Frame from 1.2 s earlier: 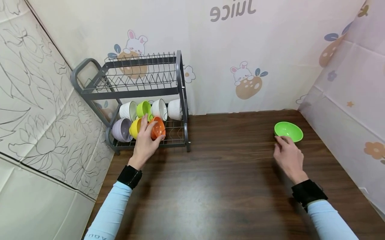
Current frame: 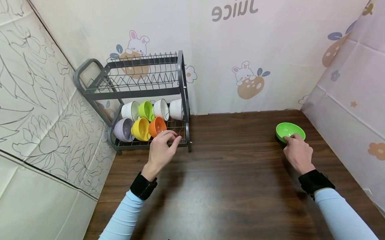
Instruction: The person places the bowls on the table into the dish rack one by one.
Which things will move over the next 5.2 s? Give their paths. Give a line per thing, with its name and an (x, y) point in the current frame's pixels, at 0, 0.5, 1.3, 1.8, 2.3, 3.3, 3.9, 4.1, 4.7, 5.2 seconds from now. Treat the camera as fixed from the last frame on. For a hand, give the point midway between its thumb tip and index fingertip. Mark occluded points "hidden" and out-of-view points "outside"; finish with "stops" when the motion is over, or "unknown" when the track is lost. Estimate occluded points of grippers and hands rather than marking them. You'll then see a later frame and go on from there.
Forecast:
green plastic bowl: (291, 132) (287, 133) (268, 124) (255, 123) (242, 126) (215, 137) (209, 137) (208, 137) (187, 134) (169, 127)
left hand: (184, 141) (186, 140) (191, 138) (193, 138) (197, 137) (208, 139) (207, 142) (206, 142) (190, 138) (179, 130)
right hand: (295, 142) (292, 142) (274, 136) (263, 138) (253, 143) (230, 156) (224, 157) (223, 157) (217, 154) (220, 157)

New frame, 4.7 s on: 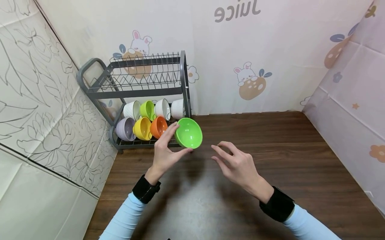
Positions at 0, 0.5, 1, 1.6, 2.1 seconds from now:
green plastic bowl: (189, 133) (170, 126) (174, 126) (176, 126) (178, 127)
left hand: (191, 138) (180, 130) (184, 129) stops

